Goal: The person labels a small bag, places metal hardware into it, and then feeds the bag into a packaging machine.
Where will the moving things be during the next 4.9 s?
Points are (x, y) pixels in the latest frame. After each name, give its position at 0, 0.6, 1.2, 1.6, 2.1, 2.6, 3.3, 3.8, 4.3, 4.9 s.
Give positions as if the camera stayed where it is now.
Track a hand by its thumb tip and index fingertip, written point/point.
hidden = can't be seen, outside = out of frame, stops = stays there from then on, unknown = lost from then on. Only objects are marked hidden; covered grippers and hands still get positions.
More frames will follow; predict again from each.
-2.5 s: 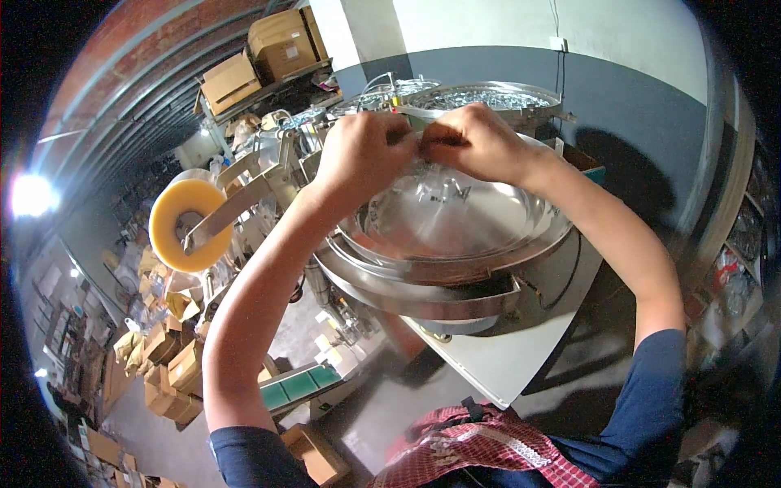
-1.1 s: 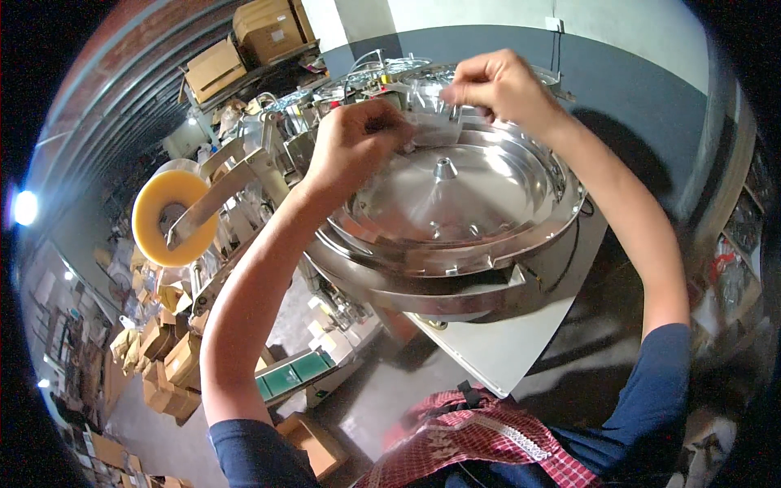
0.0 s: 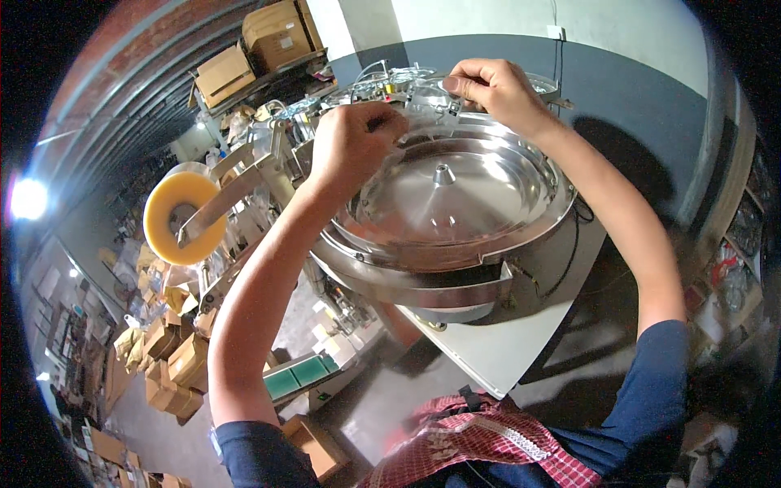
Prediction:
small clear plastic bag: (430, 110) (425, 105) (441, 106) (189, 273) (334, 485) outside outside hidden hidden hidden
left hand: (399, 126)/(397, 124) (404, 125)/(401, 123) (420, 125)/(423, 116) (186, 283)/(196, 275) (336, 487)/outside outside outside outside outside outside
right hand: (446, 87)/(451, 95) (444, 114)/(456, 119) (454, 125)/(451, 125) (575, 280)/(580, 277) (481, 392)/(472, 390) (480, 417)/(472, 407) (439, 463)/(422, 463) (432, 462)/(423, 458) (446, 418)/(443, 420) (403, 446)/(398, 446)

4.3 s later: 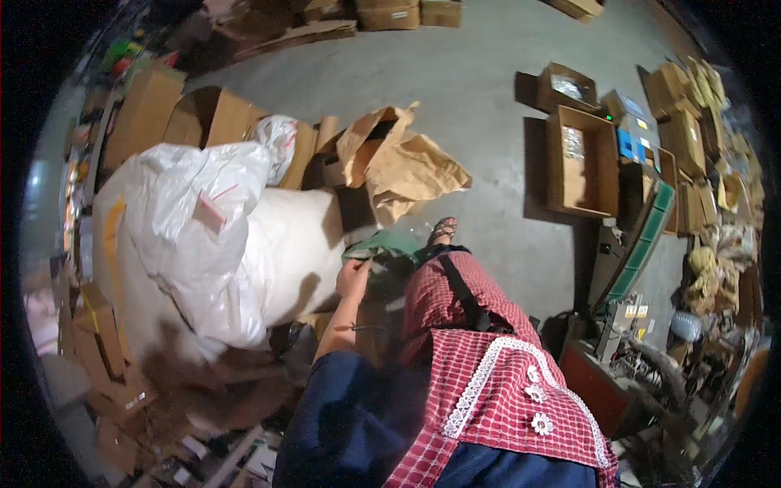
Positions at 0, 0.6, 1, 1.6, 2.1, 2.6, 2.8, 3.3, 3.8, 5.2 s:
small green woven sack: (386, 254) (392, 271) stops
tan sack with grey plastic liner: (310, 335) (332, 343) (338, 333) hidden hidden hidden hidden hidden (366, 365) (366, 365)
left hand: (369, 263)/(362, 266) (289, 345)/(288, 350) (304, 355)/(289, 351) (320, 277)/(321, 273) (463, 92)/(465, 93) (494, 20)/(495, 23) outside outside outside (694, 119)/(691, 120)
right hand: (531, 350)/(530, 342) (550, 303)/(551, 295) (548, 320)/(556, 302) (564, 285)/(559, 283) (572, 269)/(569, 264) (592, 105)/(589, 109) (571, 84)/(568, 88) (594, 59)/(593, 61) (622, 52)/(619, 56) (670, 159)/(668, 160)

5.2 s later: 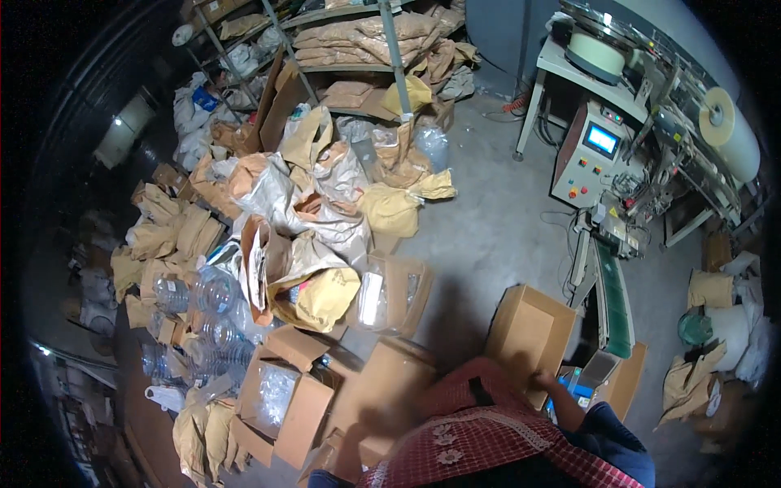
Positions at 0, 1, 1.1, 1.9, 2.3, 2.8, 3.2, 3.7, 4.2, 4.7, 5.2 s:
left hand: (373, 420)/(376, 416) (405, 171)/(401, 173) (403, 166)/(399, 169) (402, 144)/(391, 150) (402, 144)/(393, 145) (416, 158)/(408, 158) (431, 145)/(432, 147) (425, 142)/(426, 141) (413, 142)/(400, 149) (417, 145)/(409, 147) (416, 133)/(410, 135)
right hand: (532, 375)/(530, 373) (528, 208)/(532, 203) (519, 208)/(525, 202) (434, 138)/(426, 135) (404, 140)/(393, 138) (385, 126)/(386, 125) (388, 107)/(387, 107) (402, 133)/(389, 141) (404, 119)/(381, 122) (405, 113)/(380, 113) (404, 113)/(381, 110)

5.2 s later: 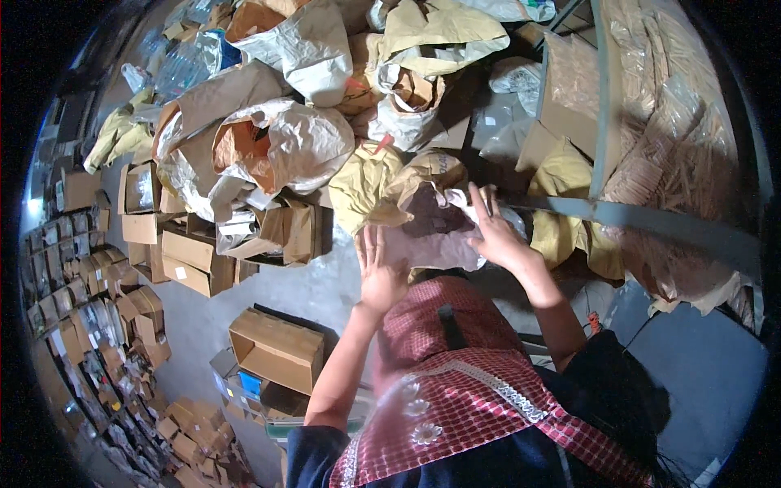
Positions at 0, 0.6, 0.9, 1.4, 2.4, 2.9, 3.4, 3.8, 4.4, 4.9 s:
brown paper sack with white lining: (430, 212) (429, 213) (438, 216) (449, 209) (454, 205) (450, 214) (433, 216) (432, 217) (412, 223) (438, 217)
yellow paper label: hidden hidden hidden hidden hidden (446, 223) (438, 221) (431, 232) hidden hidden
left hand: (407, 272)/(408, 259) (410, 270)/(412, 262) (410, 272)/(410, 265) (428, 257)/(421, 243) (453, 206)/(449, 201) (442, 219)/(445, 212) (416, 233)/(430, 216) (414, 234)/(416, 206) (414, 297)/(418, 279) (450, 300)/(451, 292)
right hand: (471, 238)/(477, 185) (502, 196)/(506, 192) (517, 194)/(523, 192) (521, 175)/(518, 183) (517, 193)/(514, 191) (520, 194)/(522, 196) (506, 200)/(508, 204) (501, 213)/(502, 211) (437, 211)/(432, 206) (435, 235)/(445, 222)

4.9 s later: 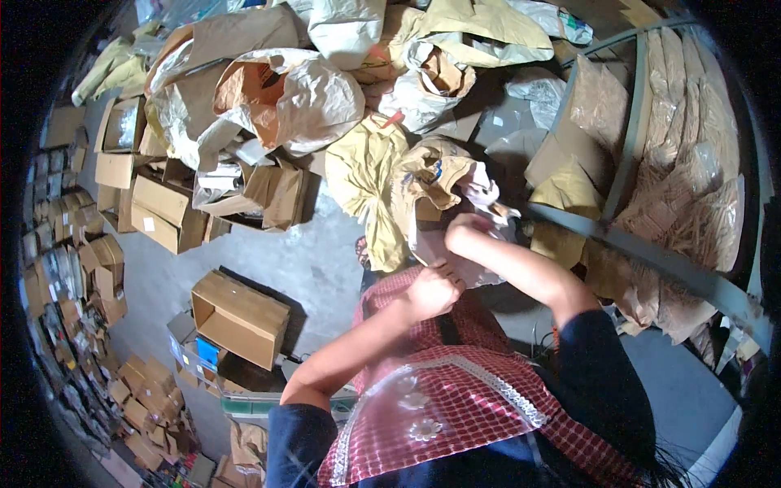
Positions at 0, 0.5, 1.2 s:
left hand: (453, 294)/(455, 286) (451, 296)/(463, 281) (394, 309)/(401, 283)
right hand: (438, 224)/(448, 213) (432, 188)/(439, 178) (423, 184)/(421, 174)

